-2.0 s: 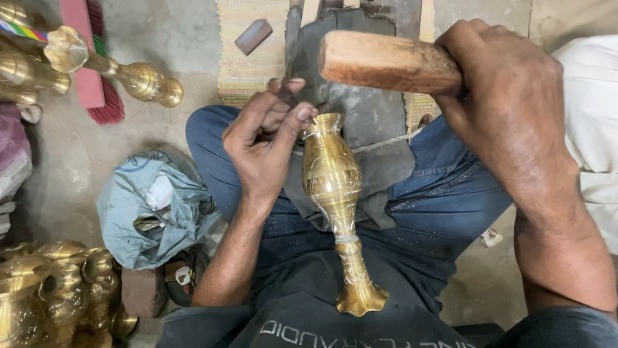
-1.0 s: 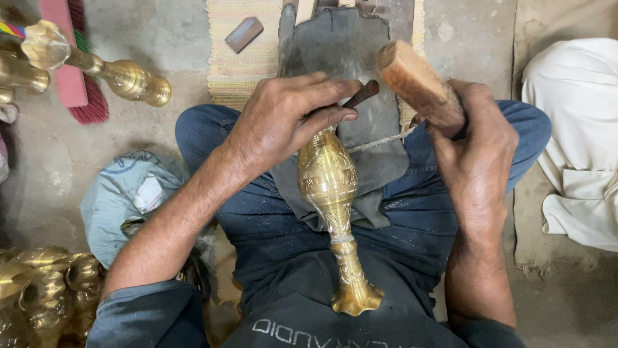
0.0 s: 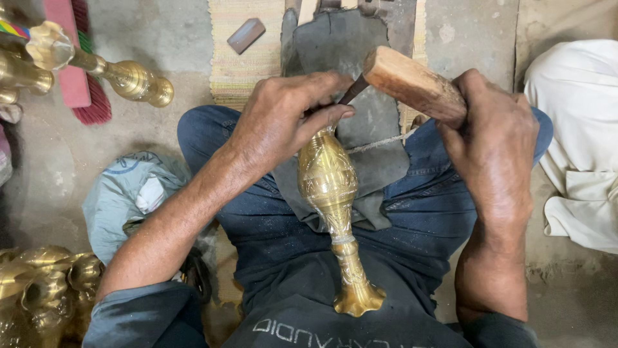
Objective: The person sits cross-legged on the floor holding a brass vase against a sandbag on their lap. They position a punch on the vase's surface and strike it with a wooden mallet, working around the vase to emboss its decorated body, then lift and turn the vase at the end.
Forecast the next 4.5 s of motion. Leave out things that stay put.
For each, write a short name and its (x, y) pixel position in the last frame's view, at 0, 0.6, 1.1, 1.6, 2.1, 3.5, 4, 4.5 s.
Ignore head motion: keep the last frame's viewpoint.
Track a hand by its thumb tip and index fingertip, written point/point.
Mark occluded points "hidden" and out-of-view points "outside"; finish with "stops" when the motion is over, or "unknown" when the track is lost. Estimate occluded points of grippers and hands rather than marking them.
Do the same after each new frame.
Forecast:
wooden mallet stick: (435, 97) (435, 90) (455, 72) (440, 80) (412, 75) (399, 72) (408, 63) (402, 60)
dark metal punch: (351, 94) (347, 94) (339, 94) (335, 97) (318, 99) (311, 101) (312, 99) (314, 96)
left hand: (348, 118)/(348, 85) (344, 117)/(346, 88) (337, 120)/(335, 86) (333, 120)/(330, 88) (318, 119)/(315, 90) (316, 115)/(308, 89) (319, 117)/(309, 90) (317, 114)/(307, 85)
right hand: (440, 118)/(457, 97) (435, 100)/(460, 89) (431, 92)/(465, 81) (423, 99)/(454, 82) (417, 97)/(435, 76) (409, 90)/(426, 65) (433, 82)/(433, 58) (419, 88)/(433, 65)

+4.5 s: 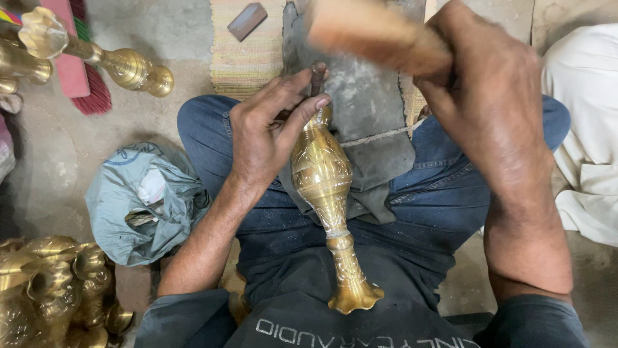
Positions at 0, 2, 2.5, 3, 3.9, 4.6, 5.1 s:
engraved brass vase: (327, 197) (339, 191) (331, 193) (329, 197) (333, 205) (330, 191) (333, 184)
wooden mallet stick: (410, 46) (363, 198) (356, 203) (389, 122) outside (389, 11) (362, 186)
dark metal punch: (317, 85) hidden (317, 32) (296, 33) (293, 43) (294, 29) (311, 14)
right hand: (428, 76)/(444, 51) (342, 222)/(357, 202) (340, 230)/(347, 205) (368, 134)/(385, 107) outside (362, 38)/outside (337, 211)/(379, 137)

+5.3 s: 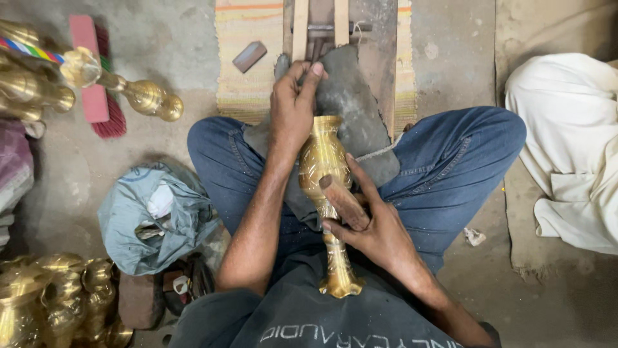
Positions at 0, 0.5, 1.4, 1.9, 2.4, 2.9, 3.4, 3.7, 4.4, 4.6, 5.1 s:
engraved brass vase: (326, 196) (324, 184) stops
wooden mallet stick: (346, 204) (387, 180) (410, 91) (448, 73) (432, 72) (414, 85) (442, 78) (406, 79) (419, 83) (418, 75) (411, 79)
dark metal punch: (314, 58) (309, 77) (329, 94) (331, 91) (330, 88) (330, 86) (350, 88) (352, 84) (351, 84) (352, 89) (344, 88)
left hand: (318, 65)/(322, 77) (320, 93)/(315, 67) (333, 109)/(331, 79) (336, 109)/(331, 81) (334, 107)/(330, 77) (335, 102)/(329, 72) (346, 109)/(349, 80) (346, 108)/(345, 82) (347, 106)/(348, 77) (348, 109)/(351, 80) (342, 108)/(341, 79)
right hand: (323, 226)/(354, 153) (361, 194)/(386, 159) (416, 121)/(425, 73) (418, 84)/(448, 55) (425, 93)/(439, 59) (419, 103)/(434, 84) (415, 94)/(438, 82) (408, 94)/(425, 71) (411, 86)/(433, 73) (413, 89)/(434, 72) (414, 90)/(427, 68)

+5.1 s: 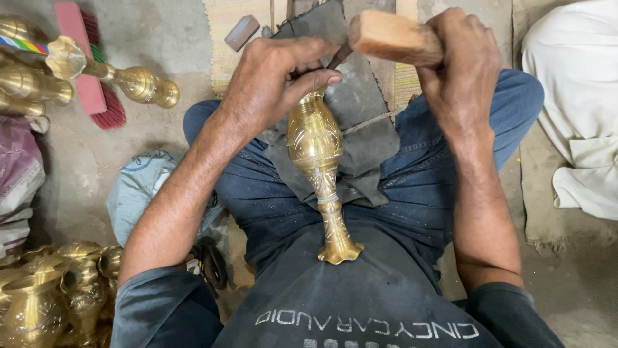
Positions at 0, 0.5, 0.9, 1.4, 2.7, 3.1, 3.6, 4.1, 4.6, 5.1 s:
wooden mallet stick: (413, 43) (425, 41) (404, 47) (422, 38) (408, 46) (400, 36) (401, 19) (398, 20) (394, 44) (348, 98)
dark metal punch: (338, 59) (333, 54) (329, 58) (325, 58) (316, 63) (302, 65) (305, 64) (303, 66) (302, 71) (263, 74)
left hand: (337, 82)/(334, 49) (330, 81)/(327, 49) (330, 82)/(325, 48) (326, 82)/(324, 48) (318, 81)/(312, 49) (308, 83)/(304, 53) (311, 81)/(310, 52) (309, 86)/(308, 59) (306, 87)/(300, 67) (277, 77)/(265, 53)
right hand: (417, 56)/(431, 29) (418, 55)/(437, 30) (416, 68)/(429, 44) (421, 60)/(436, 29) (419, 65)/(431, 43) (407, 50)/(418, 31) (412, 48)/(417, 12) (410, 56)/(415, 8) (404, 57)/(407, 35) (335, 136)/(345, 108)

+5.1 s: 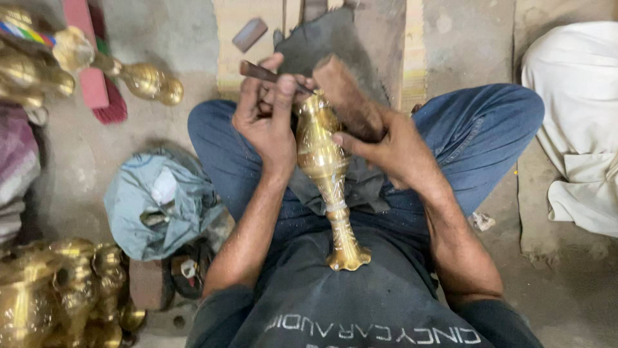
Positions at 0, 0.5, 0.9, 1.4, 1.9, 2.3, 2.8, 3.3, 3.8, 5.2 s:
wooden mallet stick: (354, 104) (375, 107) (410, 74) (427, 61) (423, 56) (418, 61) (425, 52) (415, 51) (417, 58) (404, 38)
dark metal punch: (273, 77) (291, 60) (335, 66) (344, 67) (333, 63) (331, 67) (332, 65) (329, 65) (322, 72) (296, 79)
left hand: (287, 81)/(276, 57) (306, 77)/(298, 49) (334, 89)/(331, 56) (341, 91)/(342, 55) (336, 85)/(330, 49) (335, 88)/(330, 53) (332, 89)/(327, 57) (328, 89)/(325, 57) (326, 88)/(320, 55) (306, 93)/(296, 66)
right hand: (341, 142)/(351, 114) (360, 140)/(371, 122) (411, 102)/(424, 71) (420, 90)/(442, 62) (437, 79)/(452, 55) (431, 78)/(450, 56) (427, 73)/(452, 54) (432, 81)/(446, 60) (433, 72)/(446, 54) (410, 56)/(432, 22)

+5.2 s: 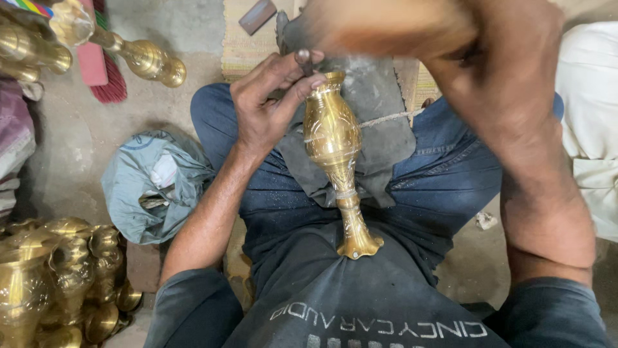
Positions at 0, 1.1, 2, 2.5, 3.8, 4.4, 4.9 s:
wooden mallet stick: (425, 27) (406, 60) (340, 213) (436, 70) (450, 54) (429, 56) (437, 49)
dark metal punch: (306, 66) hidden (334, 51) (359, 48) (357, 48) (351, 49) (344, 47)
left hand: (316, 81)/(308, 51) (308, 76)/(308, 54) (340, 72)/(338, 39) (358, 74)/(356, 38) (355, 72)/(352, 38) (350, 72)/(347, 36) (343, 73)/(340, 37)
right hand: (429, 47)/(456, 12) (418, 76)/(433, 59) (340, 237)/(350, 215) (422, 102)/(453, 70) (441, 81)/(468, 59) (436, 79)/(462, 56) (438, 74)/(465, 50)

